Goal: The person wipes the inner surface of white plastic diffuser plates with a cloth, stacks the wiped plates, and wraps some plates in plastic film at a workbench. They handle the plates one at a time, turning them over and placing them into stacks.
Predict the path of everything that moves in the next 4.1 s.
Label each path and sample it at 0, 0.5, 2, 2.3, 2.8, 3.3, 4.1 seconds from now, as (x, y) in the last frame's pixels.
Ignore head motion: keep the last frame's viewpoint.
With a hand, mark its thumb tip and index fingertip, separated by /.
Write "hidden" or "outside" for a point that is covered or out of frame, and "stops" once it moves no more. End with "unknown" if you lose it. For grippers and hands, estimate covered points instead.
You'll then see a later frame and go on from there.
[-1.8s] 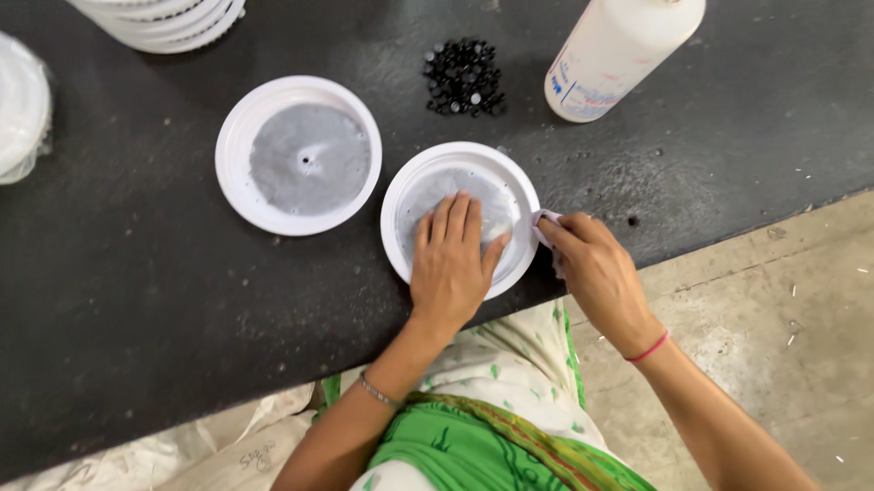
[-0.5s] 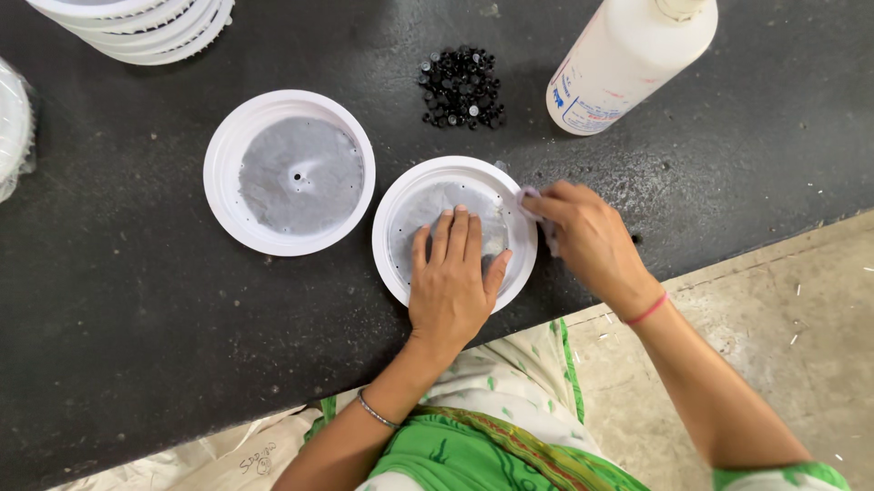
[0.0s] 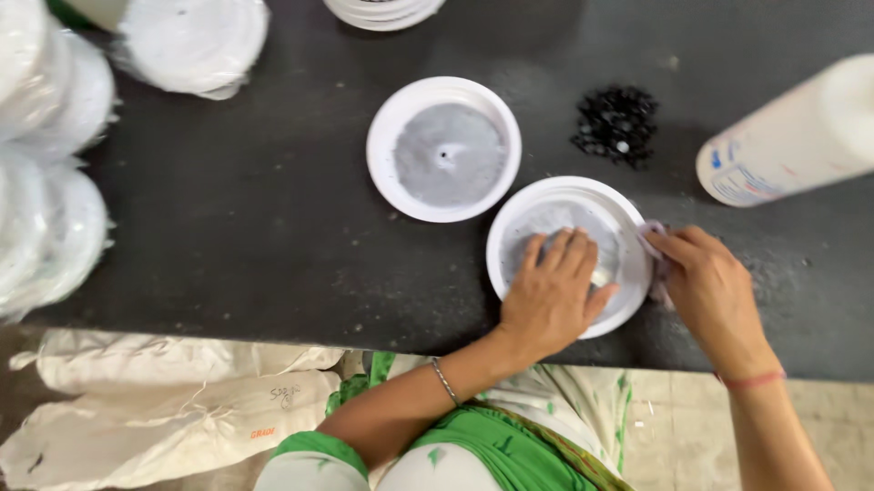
white round plastic diffuser plate: (569, 256) (577, 249) (684, 259) stops
white round plastic diffuser plate: (444, 149) (444, 149) (407, 209) (415, 211) (397, 212) (377, 221) (381, 221)
small lilac cloth: (657, 259) (680, 287) (493, 262) (490, 219) (472, 201) (446, 212) (453, 205)
left hand: (613, 289)/(589, 242) (622, 280)/(596, 238) (435, 232)/(428, 206) (453, 219)/(444, 198) (420, 236)/(426, 206) (420, 232)/(405, 200) (424, 237)/(410, 201)
right hand: (674, 262)/(651, 236) (698, 279)/(669, 259) (511, 270)/(489, 235) (496, 221)/(476, 196) (473, 197)/(453, 175) (461, 221)/(436, 190) (465, 202)/(440, 184)

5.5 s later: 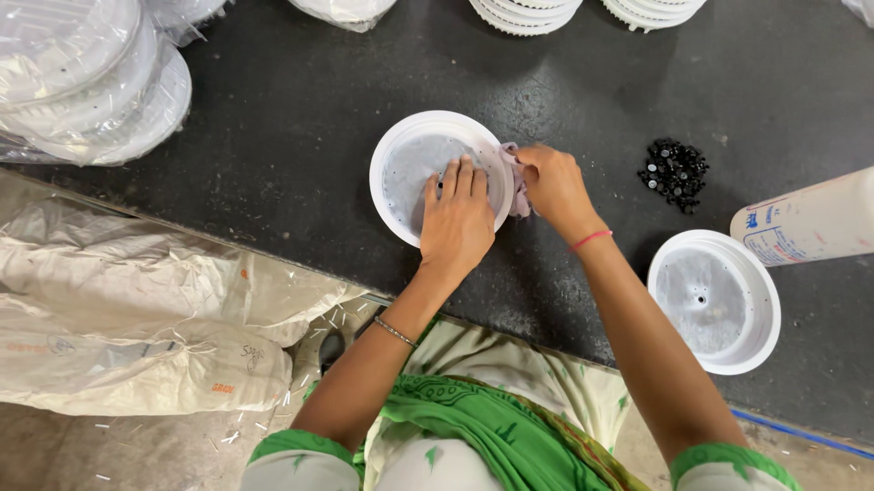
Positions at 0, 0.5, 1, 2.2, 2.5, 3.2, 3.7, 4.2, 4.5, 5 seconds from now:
white round plastic diffuser plate: (441, 180) (443, 180) (449, 209) (457, 231) (456, 230) (448, 224) (440, 210) (459, 157) stops
small lilac cloth: (518, 180) (522, 188) (566, 253) (491, 180) (374, 243) (510, 260) (507, 206) (520, 263) (584, 305) (568, 293)
left hand: (484, 204)/(477, 171) (485, 204)/(478, 170) (483, 250)/(490, 214) (494, 268)/(494, 244) (488, 267)/(492, 239) (487, 260)/(490, 237) (473, 239)/(483, 215) (493, 159)/(485, 120) (325, 136)/(312, 114) (326, 196)/(324, 165)
right hand: (529, 171)/(512, 157) (534, 177)/(513, 165) (577, 242)/(568, 226) (472, 172)/(471, 166) (376, 232)/(375, 233) (507, 260)/(517, 258) (505, 213)/(514, 213) (526, 260)/(529, 260) (585, 282)/(580, 289) (569, 266)/(565, 269)

